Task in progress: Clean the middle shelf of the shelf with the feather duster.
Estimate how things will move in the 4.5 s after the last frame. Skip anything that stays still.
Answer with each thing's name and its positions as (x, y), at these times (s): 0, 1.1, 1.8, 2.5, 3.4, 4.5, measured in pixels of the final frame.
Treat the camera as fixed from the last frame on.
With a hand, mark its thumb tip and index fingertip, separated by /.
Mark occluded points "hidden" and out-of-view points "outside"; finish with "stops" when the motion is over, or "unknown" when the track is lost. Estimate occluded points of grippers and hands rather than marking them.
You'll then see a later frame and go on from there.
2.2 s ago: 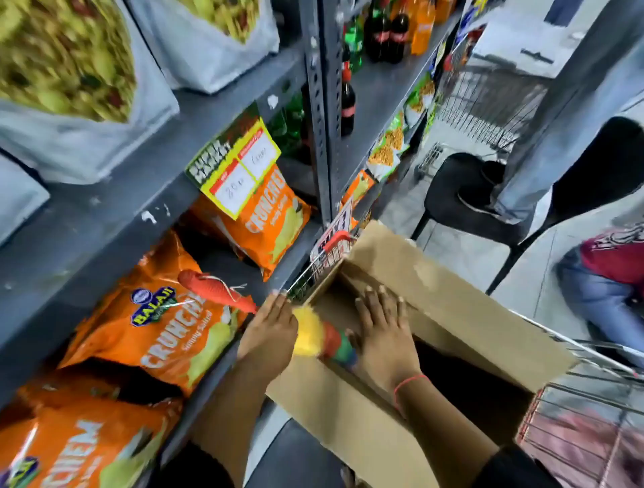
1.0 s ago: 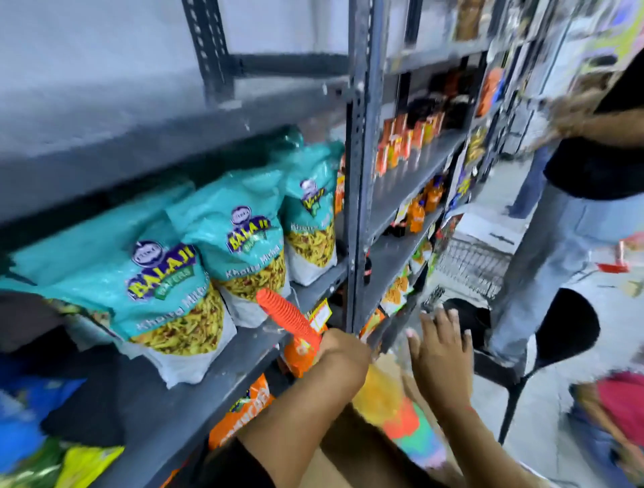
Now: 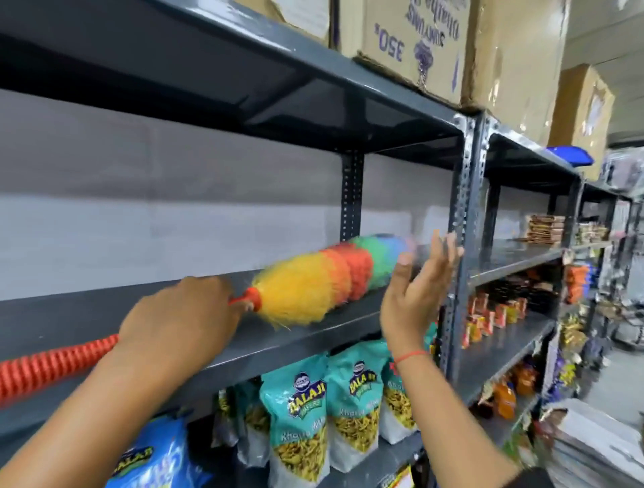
rainbow feather duster with red handle: (287, 291) (273, 293) (181, 301) outside outside hidden
left hand: (254, 296)/(224, 306) (244, 285)/(221, 293) (142, 316)/(108, 352) outside unknown
right hand: (412, 249)/(433, 232) (336, 275)/(361, 253) (348, 276)/(373, 262) (169, 302)/(212, 259) (104, 301)/(151, 258) outside

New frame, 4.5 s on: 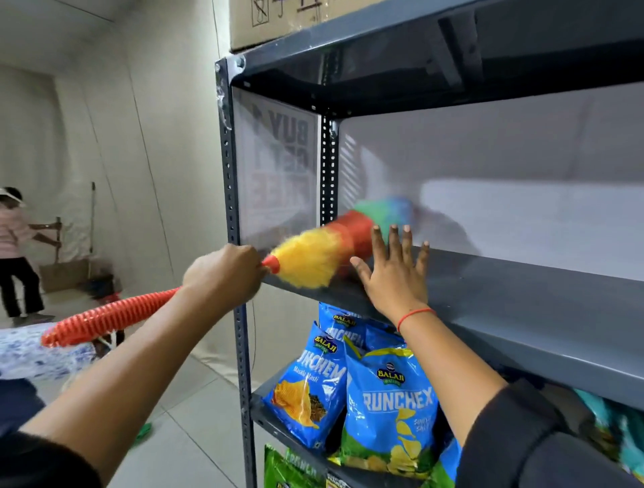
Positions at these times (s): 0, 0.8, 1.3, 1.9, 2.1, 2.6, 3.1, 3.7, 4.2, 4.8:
rainbow feather duster with red handle: (304, 258) (273, 250) (258, 277) (254, 252) (311, 269) (386, 269) (458, 275) (482, 267) (626, 319) outside
left hand: (264, 262)/(251, 276) (236, 258)/(223, 273) (225, 276)/(202, 290) (233, 255)/(211, 276) (274, 266)/(259, 281) (356, 266)/(332, 281) (410, 267)/(379, 281) (446, 264)/(416, 279) (566, 285)/(528, 287) outside
right hand: (354, 256)/(379, 221) (343, 256)/(369, 223) (346, 254)/(370, 223) (354, 244)/(381, 217) (350, 250)/(373, 217) (481, 259)/(521, 224) outside (636, 275)/outside outside outside

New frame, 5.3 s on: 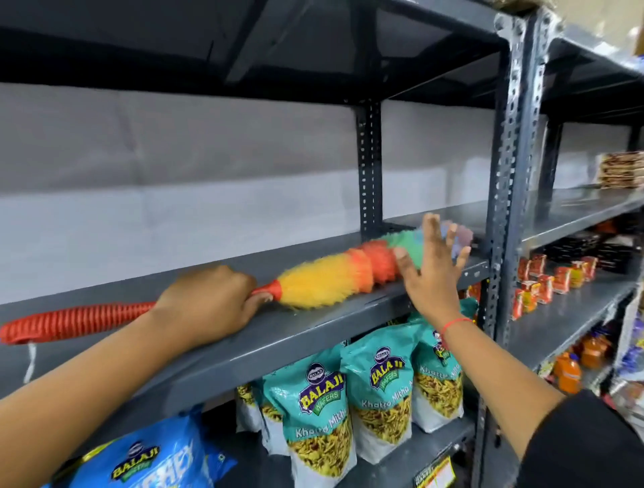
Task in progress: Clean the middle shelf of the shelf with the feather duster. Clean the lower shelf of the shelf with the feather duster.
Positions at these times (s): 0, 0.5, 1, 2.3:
rainbow feather duster with red handle: (312, 283) (327, 449) outside outside
left hand: (275, 288)/(250, 290) (284, 418)/(258, 393) outside outside
right hand: (398, 246)/(430, 211) (443, 292)/(480, 259) outside/(470, 478) outside

